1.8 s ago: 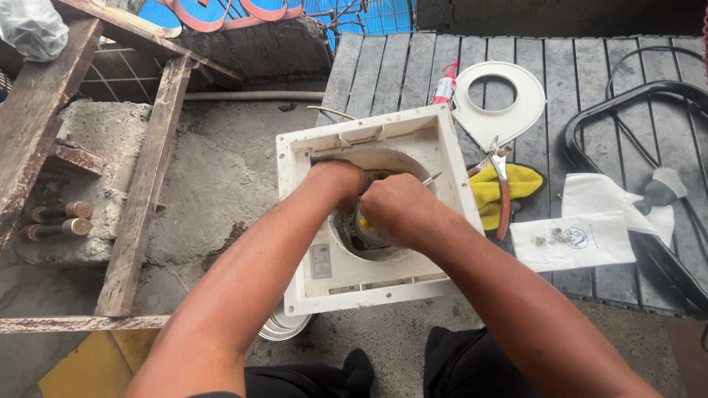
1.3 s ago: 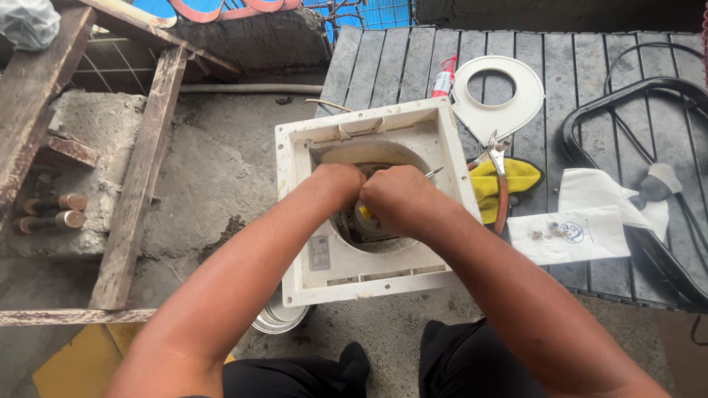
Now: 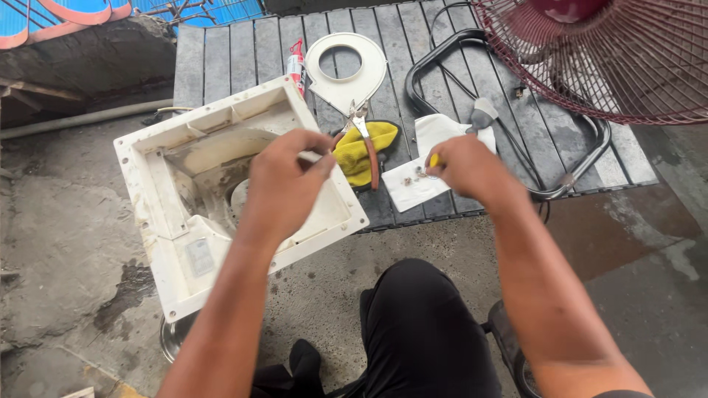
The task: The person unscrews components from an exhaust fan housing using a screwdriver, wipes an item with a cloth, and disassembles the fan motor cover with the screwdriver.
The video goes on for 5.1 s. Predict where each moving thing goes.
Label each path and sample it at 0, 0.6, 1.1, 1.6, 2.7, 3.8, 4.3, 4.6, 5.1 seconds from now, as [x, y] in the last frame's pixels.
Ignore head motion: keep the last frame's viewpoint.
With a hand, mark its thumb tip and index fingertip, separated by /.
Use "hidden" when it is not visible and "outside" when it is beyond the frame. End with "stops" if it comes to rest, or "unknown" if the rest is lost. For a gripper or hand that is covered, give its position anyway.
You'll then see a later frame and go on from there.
white square exhaust fan housing: [234, 193] [242, 194] [215, 153] [225, 151] stops
yellow-capped screwdriver: [436, 161] [380, 176] [321, 181] [218, 157] [260, 178] stops
yellow and grey cloth: [364, 149] [364, 149] [364, 149] [364, 149] [361, 146] [373, 132] [554, 129] [554, 174] [491, 173]
red-handled pliers: [361, 135] [361, 135] [361, 135] [361, 135] [361, 135] [338, 152] [333, 173] stops
left hand: [333, 159]/[329, 145] [290, 269]/[295, 232] [209, 219]/[230, 213] [194, 238]/[211, 215] [381, 190]/[367, 177] [341, 177]/[333, 178] [383, 187]/[378, 182] [407, 183]/[409, 182] [408, 177]/[406, 173]
right hand: [427, 174]/[431, 167] [363, 185]/[363, 170] [312, 191]/[305, 181] [194, 190]/[195, 170] [380, 138]/[391, 125] [384, 98]/[375, 96] [619, 96]/[613, 76] [598, 125]/[600, 115] [499, 131]/[491, 129]

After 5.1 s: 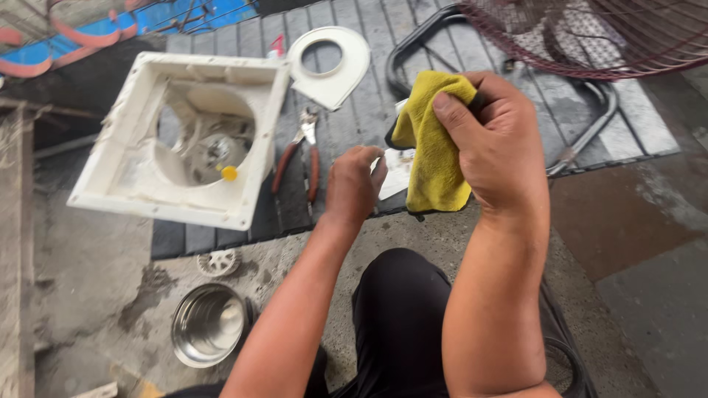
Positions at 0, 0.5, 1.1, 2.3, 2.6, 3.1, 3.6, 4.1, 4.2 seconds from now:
yellow and grey cloth: [434, 142] [438, 145] [272, 287] [269, 297] [248, 305] [254, 291] [263, 303] [248, 301] [249, 311]
left hand: [382, 161]/[380, 158] [382, 169]/[380, 165] [243, 298]/[236, 288] [222, 296]/[191, 297] [215, 289]/[202, 291] [236, 292]/[219, 294] [206, 300]/[192, 290] [192, 307]/[189, 296] [203, 305]/[212, 294]
right hand: [441, 95]/[436, 94] [461, 92]/[461, 83] [250, 269]/[237, 256] [242, 270]/[239, 264] [225, 278]/[223, 267] [243, 282]/[237, 280] [239, 268]/[231, 277] [234, 282]/[235, 274] [235, 294]/[239, 281]

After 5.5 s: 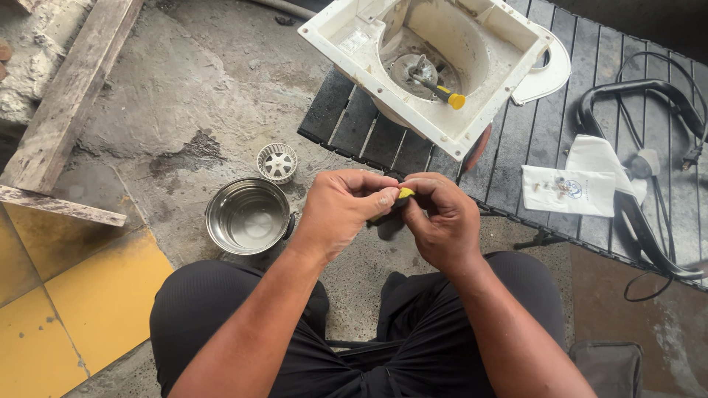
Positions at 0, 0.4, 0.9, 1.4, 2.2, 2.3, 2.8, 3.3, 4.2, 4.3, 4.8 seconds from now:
yellow and grey cloth: [395, 208] [383, 235] [405, 202] [393, 233] [404, 221] [406, 219] [397, 215] [406, 210] [406, 201] [408, 201] [399, 223]
left hand: [393, 193]/[398, 183] [395, 200]/[392, 190] [399, 197]/[400, 183] [405, 204]/[403, 162] [409, 203]/[400, 191] [408, 202]/[400, 194] [400, 181]/[388, 195] [404, 200]/[394, 214] [396, 199]/[393, 191] [400, 199]/[399, 189] [402, 201]/[396, 192]
right hand: [402, 196]/[402, 188] [402, 200]/[396, 197] [426, 196]/[412, 185] [420, 197]/[413, 183] [422, 191]/[418, 178] [422, 193]/[422, 180] [406, 201]/[411, 188] [417, 195]/[420, 186] [406, 193]/[408, 181] [409, 191]/[411, 180] [412, 200]/[411, 188]

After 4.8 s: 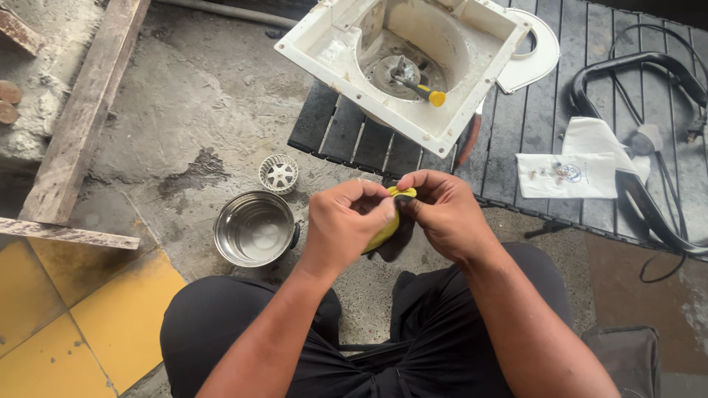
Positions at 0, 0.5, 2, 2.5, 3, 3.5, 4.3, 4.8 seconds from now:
yellow and grey cloth: [391, 224] [392, 220] [617, 210] [595, 209] [575, 209] [575, 204] [549, 209] [555, 206]
left hand: [388, 203]/[383, 194] [385, 201]/[387, 190] [545, 160]/[548, 155] [543, 180]/[529, 172] [575, 175]/[571, 168] [572, 167]/[567, 154] [548, 172]/[547, 174] [556, 166]/[554, 174]
right hand: [400, 200]/[399, 189] [401, 197]/[403, 188] [690, 184]/[688, 168] [655, 174]/[625, 172] [593, 167]/[581, 166] [592, 163]/[581, 163] [559, 175]/[556, 169] [571, 166]/[563, 163]

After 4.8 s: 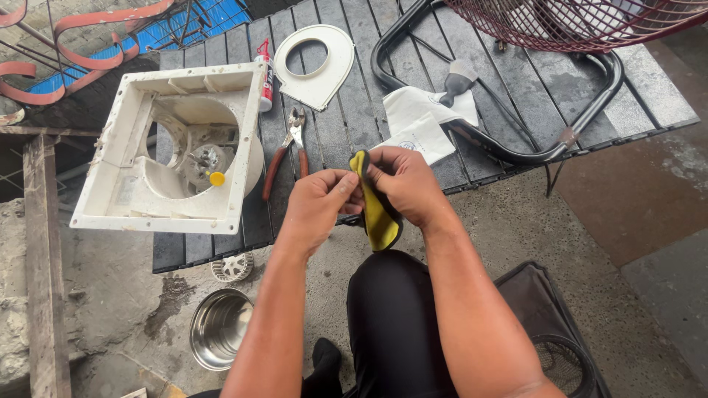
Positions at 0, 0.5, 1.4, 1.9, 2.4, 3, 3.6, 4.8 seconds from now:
yellow and grey cloth: [376, 206] [374, 213] [436, 171] [431, 172] [425, 173] [419, 170] [405, 179] [401, 189]
left hand: [350, 174]/[359, 178] [348, 174]/[358, 183] [375, 176]/[369, 170] [379, 164]/[379, 156] [387, 120]/[388, 114] [397, 114]/[405, 111] [395, 132]/[398, 122] [393, 148]/[390, 135]
right hand: [365, 164]/[359, 164] [367, 173]/[357, 168] [443, 131]/[438, 128] [440, 127]/[434, 125] [436, 130]/[429, 127] [421, 131]/[417, 128] [407, 140]/[407, 133] [401, 149]/[400, 146]

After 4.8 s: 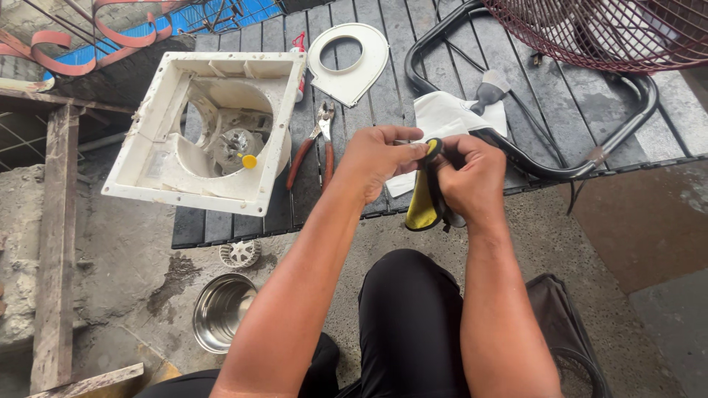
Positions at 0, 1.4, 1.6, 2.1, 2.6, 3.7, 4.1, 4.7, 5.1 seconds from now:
yellow and grey cloth: [428, 190] [454, 184] [454, 183] [453, 184] [453, 184] [447, 187] [444, 191] [438, 187] [438, 188]
left hand: [424, 149]/[421, 137] [391, 165]/[397, 154] [399, 161]/[400, 155] [401, 162]/[395, 159] [397, 161]/[394, 158] [425, 163]/[435, 152] [422, 155]/[424, 140] [421, 142]/[414, 127] [417, 155]/[418, 143]
right hand: [433, 151]/[432, 148] [477, 138]/[470, 140] [475, 137]/[469, 141] [471, 138]/[467, 142] [466, 140]/[463, 143] [456, 146]/[456, 146] [441, 156]/[444, 158] [435, 146]/[433, 143] [445, 147]/[447, 148]

